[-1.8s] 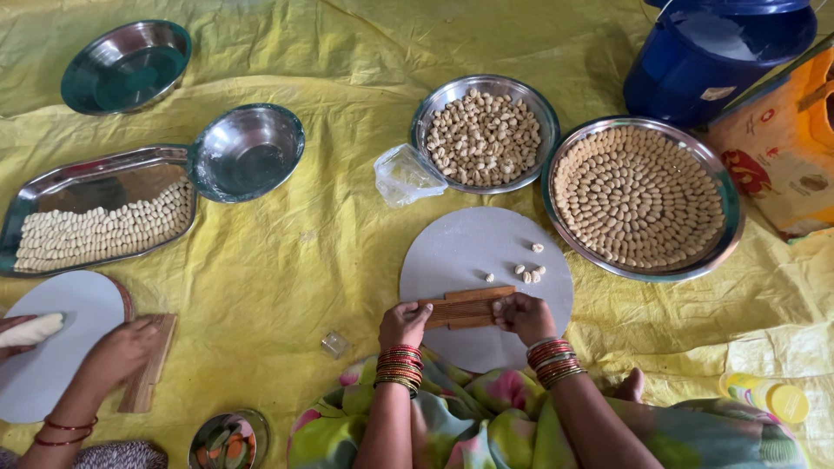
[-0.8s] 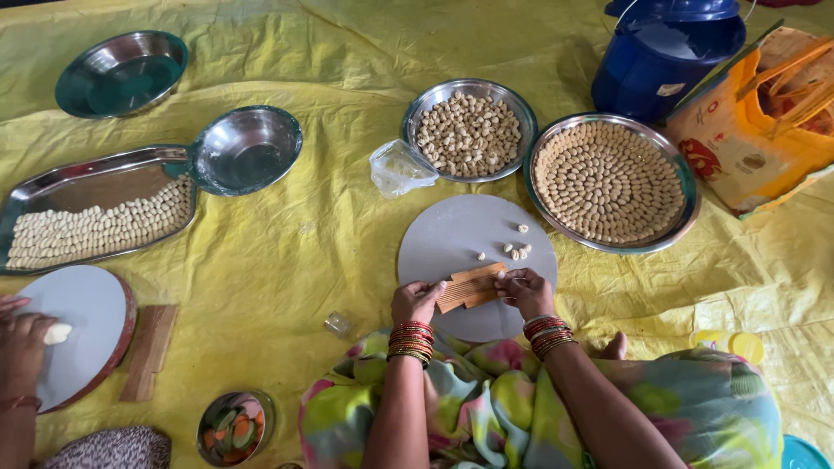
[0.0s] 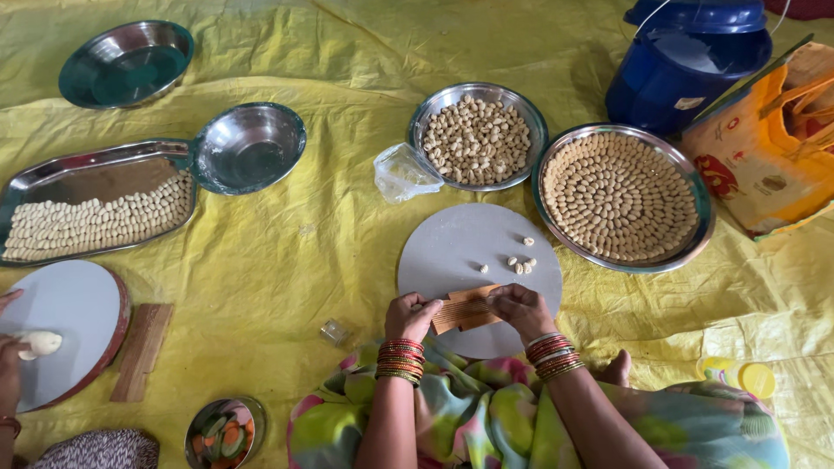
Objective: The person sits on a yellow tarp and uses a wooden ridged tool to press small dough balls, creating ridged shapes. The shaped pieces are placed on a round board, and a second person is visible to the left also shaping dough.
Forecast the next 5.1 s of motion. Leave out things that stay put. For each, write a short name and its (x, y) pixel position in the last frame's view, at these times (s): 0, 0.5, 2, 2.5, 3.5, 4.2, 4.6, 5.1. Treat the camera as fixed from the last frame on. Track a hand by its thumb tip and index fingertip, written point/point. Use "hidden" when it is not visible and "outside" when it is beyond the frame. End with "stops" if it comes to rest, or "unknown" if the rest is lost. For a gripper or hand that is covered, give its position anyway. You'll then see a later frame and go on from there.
small dough piece: (485, 299) (467, 306) (480, 305) (485, 305) (499, 257) stops
left hand: (440, 302)/(431, 312) (438, 300)/(428, 310) (429, 303)/(417, 312) (421, 304)/(410, 311) (451, 294)/(463, 290) (457, 298)/(467, 300) (463, 302)/(468, 306) (464, 302)/(467, 310)
right hand: (498, 299)/(496, 295) (470, 309)/(469, 306) (485, 304)/(490, 304) (493, 297)/(489, 296) (464, 319)/(459, 298) (474, 309)/(468, 296) (474, 311)/(478, 301) (478, 312)/(484, 299)

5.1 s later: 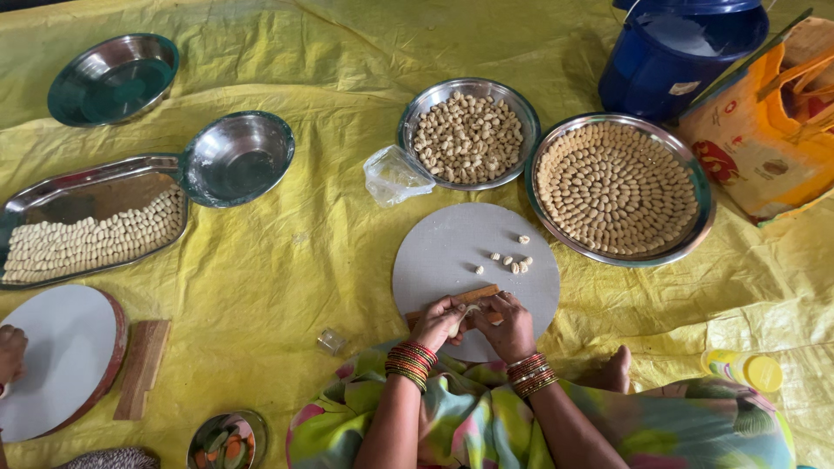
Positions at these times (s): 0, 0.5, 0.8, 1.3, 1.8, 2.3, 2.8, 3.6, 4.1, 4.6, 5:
lump of dough: (460, 320) hidden hidden hidden hidden hidden hidden hidden (410, 309) stops
small dough piece: (472, 307) (514, 281) (516, 281) (522, 277) (513, 280) (518, 282) (505, 286) (480, 297) (463, 304) (466, 305) (473, 304)
left hand: (462, 304)/(465, 312) (446, 297)/(447, 314) (443, 302)/(444, 293) (440, 293)/(438, 314) (465, 320)/(443, 316) (419, 332)/(415, 311) (442, 336)/(421, 307) (430, 287)/(423, 307) (426, 286)/(419, 308) stops
right hand: (475, 315)/(481, 302) (523, 280)/(523, 273) (520, 284)/(517, 275) (525, 278)/(527, 276) (519, 282)/(517, 274) (516, 281)/(506, 286) (505, 285)/(502, 287) (475, 302)/(472, 300) (464, 307)/(467, 303) (468, 306)/(472, 304) (477, 304)/(479, 303)

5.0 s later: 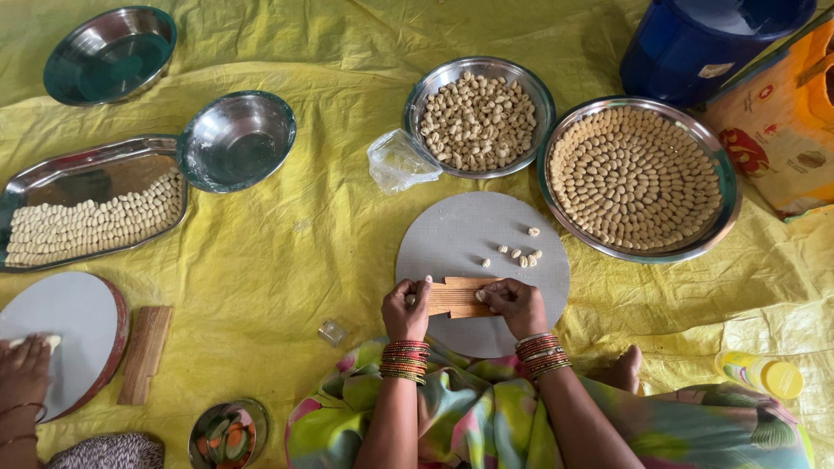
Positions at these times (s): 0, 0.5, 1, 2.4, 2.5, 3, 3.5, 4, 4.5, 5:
lump of dough: (409, 300) (408, 300) hidden (428, 303) (437, 304) (447, 316) (458, 328) (456, 323) (457, 330) hidden
small dough piece: (481, 294) (488, 294) (495, 295) (520, 271) (516, 265) (478, 228) stops
left hand: (427, 277)/(422, 296) (426, 279)/(419, 297) (420, 287)/(413, 300) (449, 294)/(441, 299) (457, 301)/(451, 298) (460, 291)/(466, 288) (460, 286)/(474, 281) (463, 293)/(469, 276) (466, 308)/(463, 275) (445, 291)/(456, 296)
right hand: (485, 294)/(488, 293) (495, 294)/(497, 291) (503, 295)/(503, 292) (519, 282)/(522, 259) (515, 280)/(526, 249) (492, 295)/(490, 270) (469, 319)/(463, 304) (475, 308)/(468, 297) (497, 290)/(492, 283) (533, 274)/(532, 265)

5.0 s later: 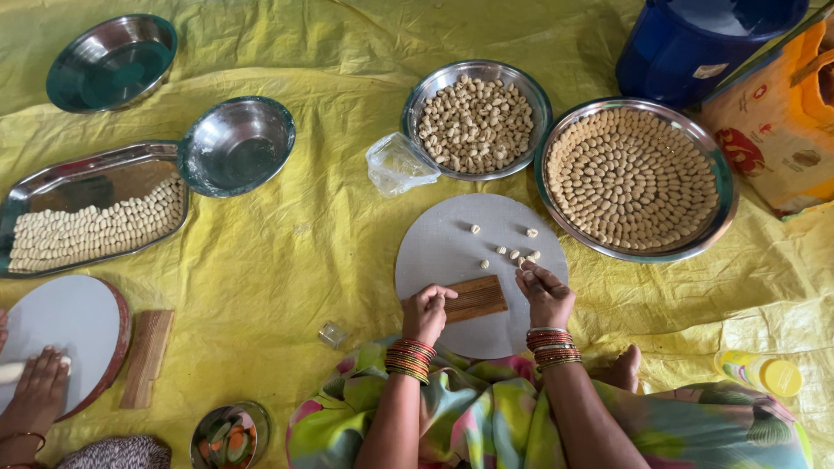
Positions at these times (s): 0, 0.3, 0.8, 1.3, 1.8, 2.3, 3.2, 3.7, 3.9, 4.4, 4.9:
small dough piece: (526, 274) (527, 269) (525, 272) (524, 275) (516, 279) (493, 290) (485, 294) (481, 296) (487, 295) (498, 293) (511, 286)
left hand: (443, 291)/(454, 296) (452, 307)/(432, 290) (448, 330)/(417, 287) (442, 325)/(424, 292) (441, 324)/(425, 292) (457, 326)/(434, 282) (447, 323)/(447, 284) (460, 323)/(446, 283) stops
right hand: (530, 274)/(529, 265) (531, 269)/(532, 266) (533, 276)/(526, 268) (523, 275)/(524, 271) (516, 277)/(515, 271) (491, 289)/(497, 284) (473, 301)/(480, 292) (485, 297)/(494, 292) (492, 295)/(499, 289) (507, 294)/(510, 287) (528, 284)/(520, 275)

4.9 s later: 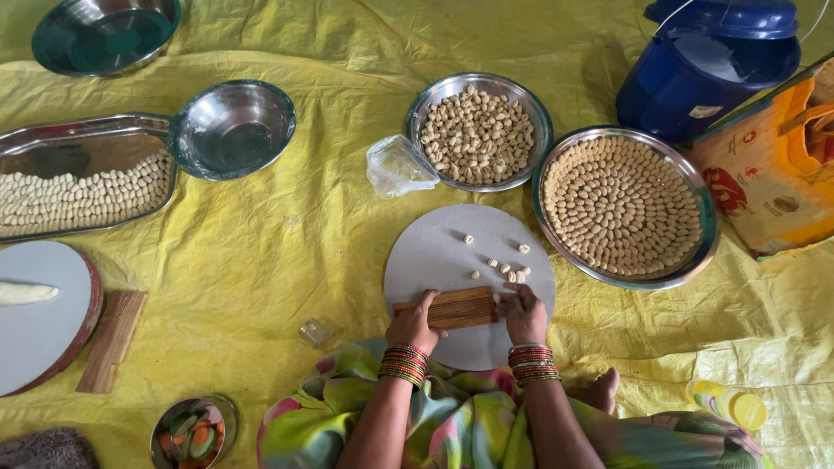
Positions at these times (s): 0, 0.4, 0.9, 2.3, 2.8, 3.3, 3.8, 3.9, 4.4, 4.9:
small dough piece: (496, 298) (485, 276) stops
left hand: (446, 333)/(435, 293) (445, 292)/(450, 297) (440, 291)/(448, 291) (434, 294)/(438, 281) (446, 297)/(436, 308) (451, 309)/(449, 301) (444, 299)/(448, 290) (444, 301)/(443, 278) (434, 314)/(449, 306) (438, 293)/(432, 316)
right hand: (513, 298)/(505, 289) (477, 303)/(473, 290) (444, 330)/(440, 316) (489, 291)/(491, 284) (474, 303)/(470, 285) (478, 293)/(473, 292) (474, 297)/(472, 289) (477, 298)/(473, 283) (479, 297)/(478, 293) (472, 304)/(472, 294)

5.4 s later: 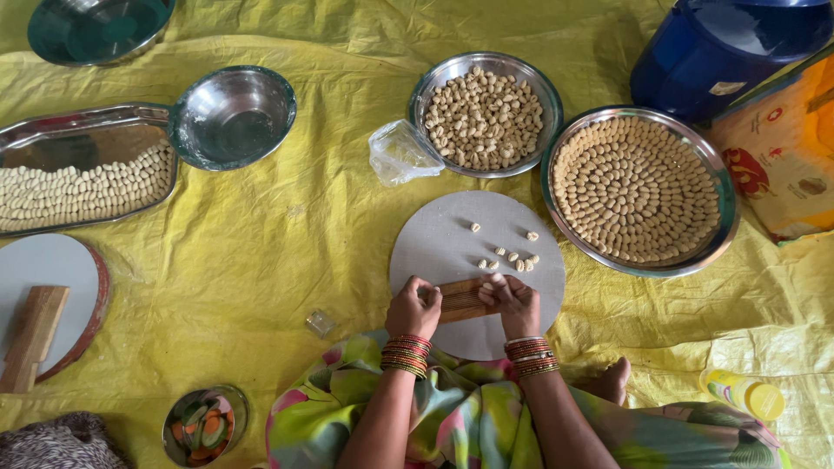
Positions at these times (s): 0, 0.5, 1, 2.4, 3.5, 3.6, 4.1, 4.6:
small dough piece: (489, 287) (481, 288) hidden (471, 293) (496, 289) (496, 290) (510, 256) (511, 257)
left hand: (438, 290)/(430, 291) (452, 324)/(434, 279) (444, 321)/(435, 280) (441, 320)/(432, 282) (444, 320)/(435, 282) (445, 320)/(434, 282) (452, 314)/(436, 284) (442, 278)/(457, 282)
right hand: (494, 279)/(488, 280) (481, 287)/(483, 279) (456, 302)/(459, 291) (472, 293)/(482, 285) (508, 285)/(503, 280) (505, 283)/(504, 277) (506, 273)/(513, 263) (447, 322)/(441, 297)

